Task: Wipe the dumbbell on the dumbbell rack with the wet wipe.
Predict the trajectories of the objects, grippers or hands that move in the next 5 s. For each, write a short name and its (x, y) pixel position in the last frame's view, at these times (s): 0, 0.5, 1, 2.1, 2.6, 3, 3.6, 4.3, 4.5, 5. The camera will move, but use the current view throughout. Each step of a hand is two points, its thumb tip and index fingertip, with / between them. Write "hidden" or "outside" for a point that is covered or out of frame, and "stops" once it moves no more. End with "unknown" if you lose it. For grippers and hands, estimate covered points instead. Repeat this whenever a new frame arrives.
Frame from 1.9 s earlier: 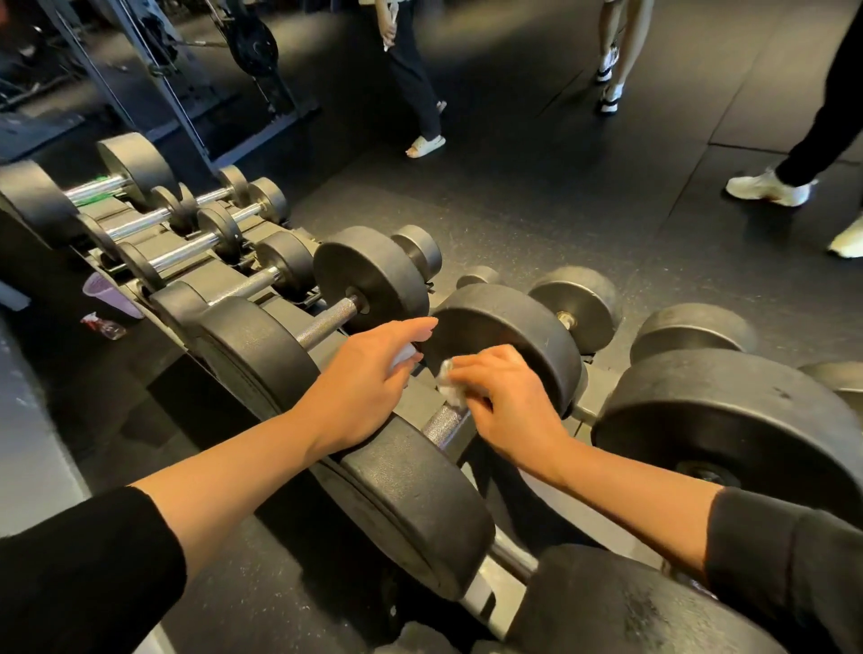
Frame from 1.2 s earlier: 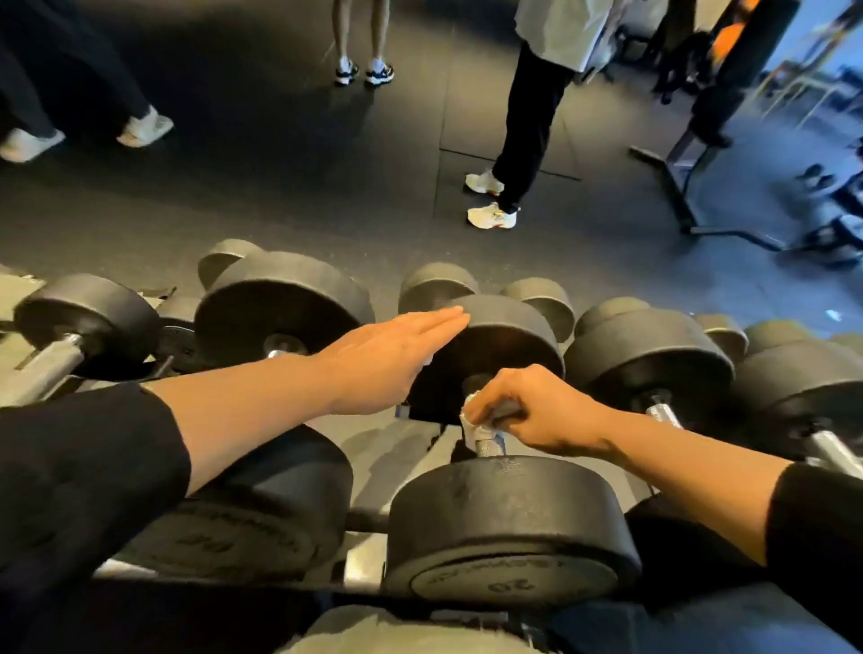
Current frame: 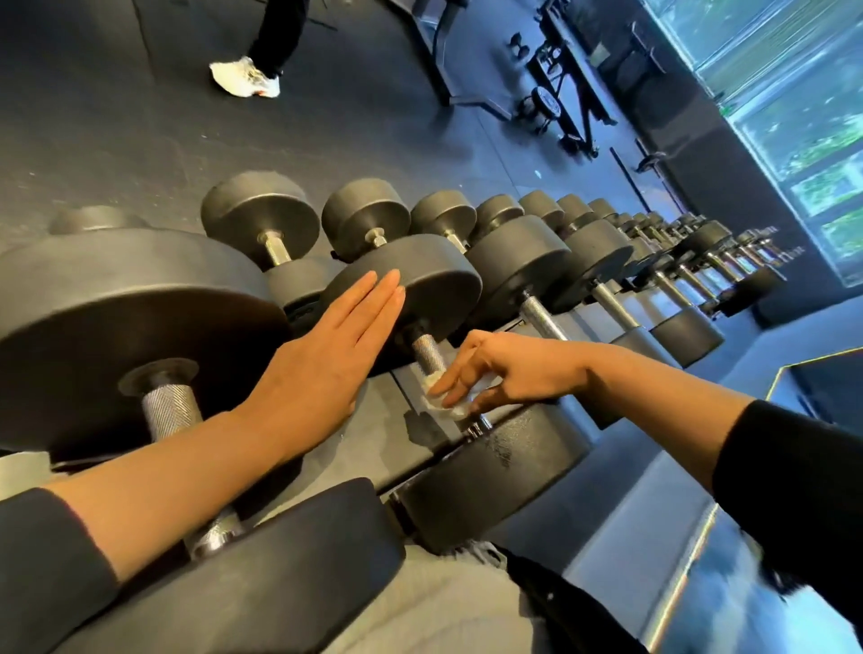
white wet wipe: (450, 395) (459, 420) (332, 392) (220, 407) (266, 462) (192, 401) (242, 471) (187, 497) (171, 480) (132, 440)
balled-up white wipe: hidden hidden hidden (178, 539) (161, 535) (166, 533) (166, 530) (53, 548) outside (24, 462)
left hand: (346, 370)/(390, 290) (343, 377)/(390, 293) (251, 354)/(296, 279) (284, 468)/(144, 365) (247, 466)/(139, 375) (242, 468)/(151, 385) (243, 470)/(149, 380) (150, 476)/(69, 376) (88, 441)/(8, 310) (73, 476)/outside
right hand: (469, 403)/(446, 395) (482, 418)/(469, 419) (345, 395)/(306, 373) (209, 408)/(186, 395) (242, 486)/(234, 471) (202, 411)/(159, 394) (229, 486)/(191, 494) (197, 490)/(142, 501) (233, 508)/(182, 523) (160, 432)/(111, 439)

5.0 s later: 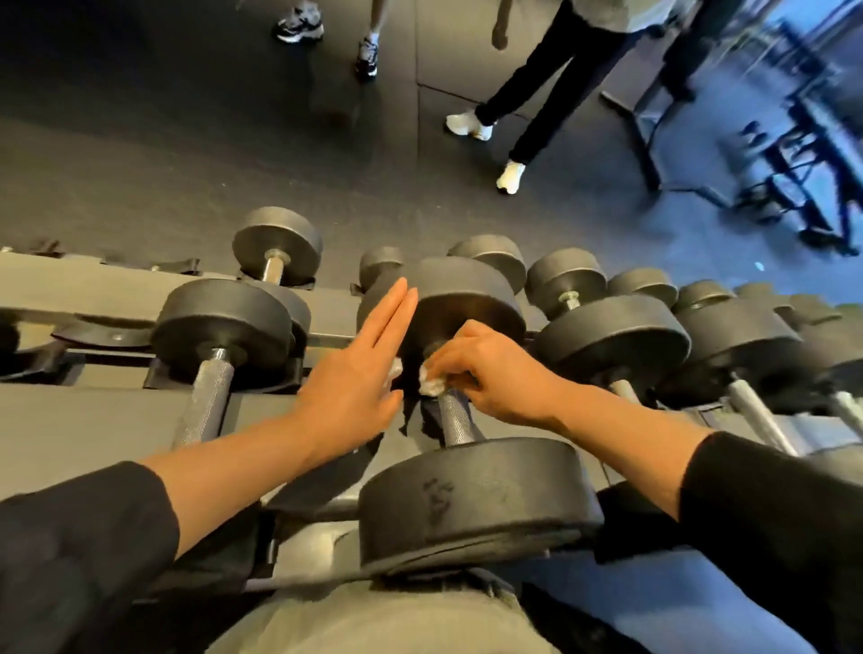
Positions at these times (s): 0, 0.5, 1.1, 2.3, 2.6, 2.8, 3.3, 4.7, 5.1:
white wet wipe: (431, 380) (438, 405) (438, 427) (367, 376) (289, 371) (258, 385) (245, 384) (243, 369) (214, 377)
balled-up white wipe: (394, 369) (362, 370) (368, 381) (312, 351) (195, 353) (124, 377) hidden (135, 455) (133, 456)
left hand: (402, 390)/(412, 286) (363, 393)/(393, 298) (357, 413)/(390, 316) (314, 368)/(345, 287) (212, 374)/(233, 280) (157, 388)/(154, 294) (173, 439)/(137, 352) (185, 440)/(150, 372) (185, 440)/(156, 375)
right hand: (446, 381)/(421, 376) (446, 399)/(432, 392) (449, 424)/(435, 412) (377, 378)/(362, 359) (301, 369)/(284, 356) (271, 378)/(253, 370) (258, 372)/(233, 361) (241, 376)/(235, 371) (230, 384)/(200, 375)

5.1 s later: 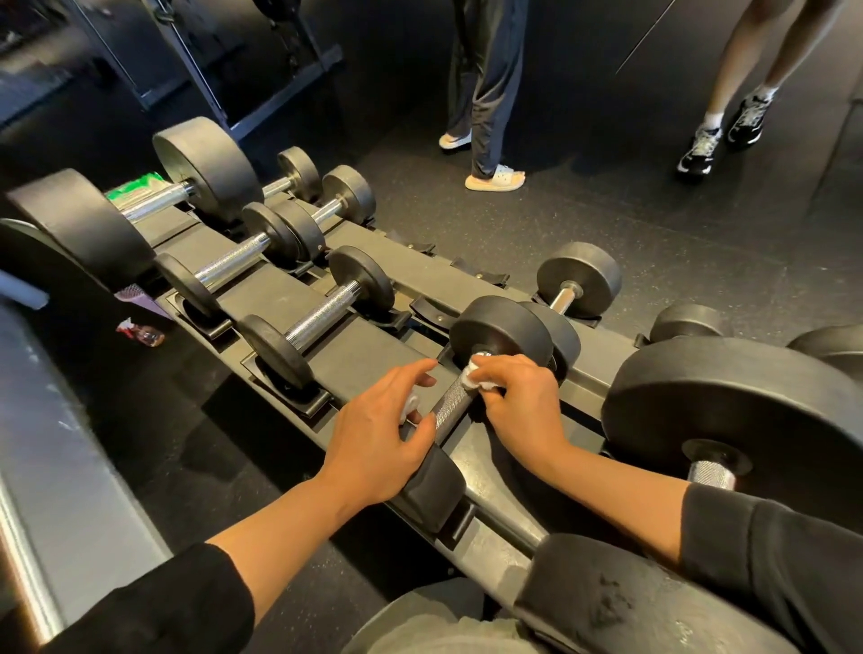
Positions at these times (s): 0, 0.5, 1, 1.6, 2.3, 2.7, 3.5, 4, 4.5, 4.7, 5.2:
white wet wipe: (476, 375) (459, 393) (441, 394) (458, 370) (434, 392) (424, 369) (416, 405) (452, 372) (410, 400) (446, 379) (393, 345)
balled-up white wipe: (409, 406) (408, 402) (402, 401) (395, 382) (431, 332) (430, 325) hidden hidden hidden (426, 336) (373, 290)
left hand: (439, 412)/(440, 359) (438, 414)/(434, 356) (425, 409)/(424, 350) (404, 383)/(413, 335) (428, 332)/(460, 294) (428, 328)/(466, 304) (426, 350)/(458, 302) (426, 349)/(458, 304) (427, 347)/(458, 302) (425, 340)/(458, 303) (376, 291)/(405, 265)
right hand: (484, 386)/(467, 369) (463, 400)/(448, 386) (463, 414)/(442, 408) (467, 375)/(449, 368) (445, 402)/(427, 396) (424, 371)/(415, 357) (422, 408)/(411, 400) (451, 390)/(448, 372) (419, 397)/(409, 391) (440, 394)/(443, 370) (400, 350)/(390, 336)

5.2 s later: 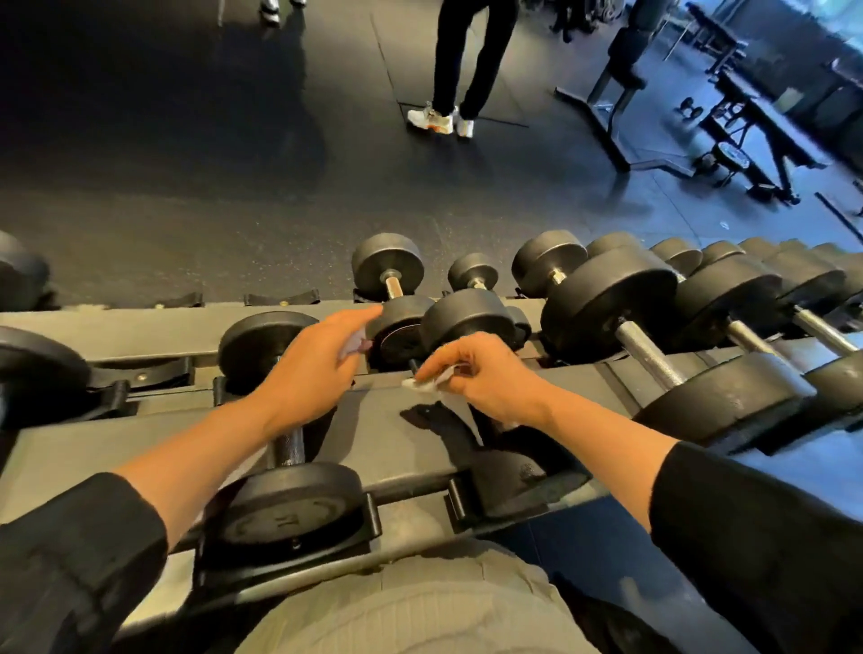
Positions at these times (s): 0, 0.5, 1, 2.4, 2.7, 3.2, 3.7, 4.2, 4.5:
white wet wipe: (426, 382) (317, 377) (312, 392) (290, 381) (269, 394) (270, 448) (248, 423) (260, 426) (252, 434)
balled-up white wipe: (352, 344) (228, 411) (223, 432) (214, 440) (214, 440) (207, 437) hidden hidden hidden
left hand: (359, 343)/(381, 297) (246, 399)/(239, 334) (226, 426)/(206, 367) (219, 418)/(207, 377) (216, 418)/(205, 377) (208, 420)/(194, 380) (202, 395)/(200, 341) (217, 405)/(213, 346) (217, 410)/(197, 342)
right hand: (440, 380)/(415, 377) (332, 371)/(309, 367) (307, 398)/(295, 396) (290, 392)/(274, 383) (285, 403)/(252, 397) (297, 442)/(261, 453) (243, 406)/(232, 406) (282, 432)/(253, 433) (272, 430)/(246, 431)

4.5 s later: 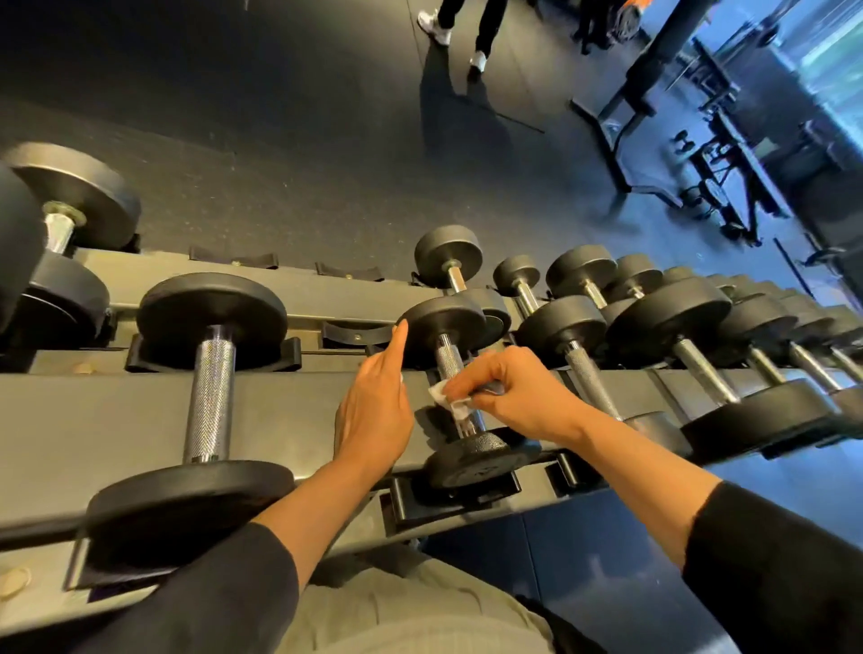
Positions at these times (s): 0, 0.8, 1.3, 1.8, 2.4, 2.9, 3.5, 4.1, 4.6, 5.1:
white wet wipe: (449, 398) (441, 375) (307, 347) (255, 365) (247, 390) (255, 338) (238, 441) (200, 403) (215, 366) (228, 366)
left hand: (396, 374)/(395, 314) (390, 383)/(392, 319) (272, 363)/(278, 295) (185, 415)/(193, 344) (189, 414)/(182, 336) (177, 410)/(171, 336) (180, 418)/(165, 332) (180, 414)/(166, 333) (177, 417)/(176, 327) (137, 313)/(169, 260)
right hand: (466, 397)/(445, 395) (462, 375)/(428, 358) (325, 345)/(303, 328) (273, 352)/(246, 339) (237, 385)/(229, 381) (262, 335)/(244, 317) (231, 441)/(204, 440) (226, 399)/(185, 391) (239, 365)/(212, 343) (256, 363)/(219, 359)

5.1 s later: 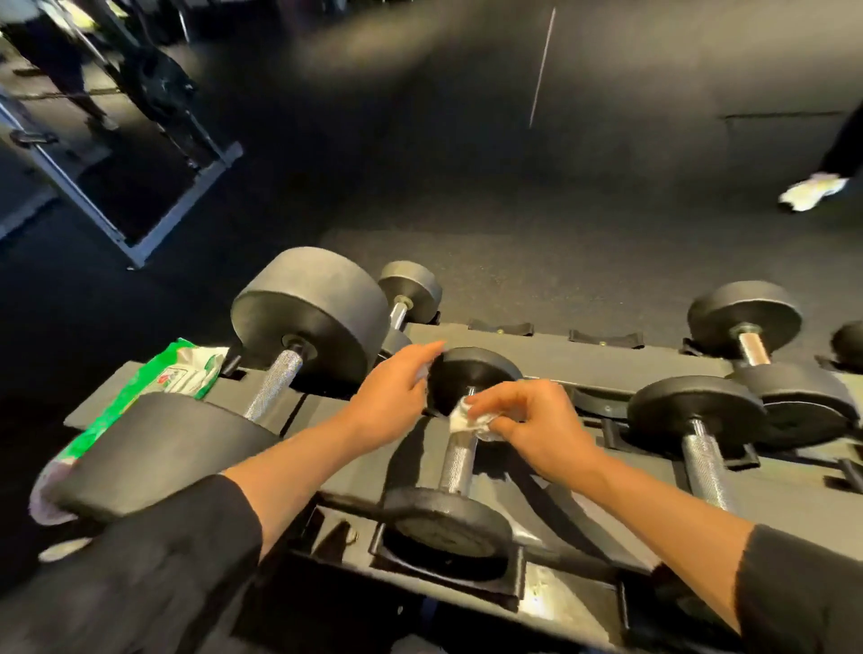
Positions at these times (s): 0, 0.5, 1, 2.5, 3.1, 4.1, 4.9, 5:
white wet wipe: (472, 419) (447, 401) (434, 459) (477, 418) (417, 367) (297, 381) (267, 376) (261, 404)
left hand: (423, 374)/(445, 338) (409, 386)/(463, 347) (414, 395)/(446, 344) (399, 391)/(442, 346) (357, 358)/(416, 324) (208, 359)/(230, 314) stops
right hand: (493, 420)/(466, 413) (459, 399)/(446, 379) (442, 460)/(423, 453) (482, 423)/(482, 410) (422, 371)/(418, 339) (295, 387)/(287, 369) (283, 397)/(258, 375) (276, 416)/(245, 399)

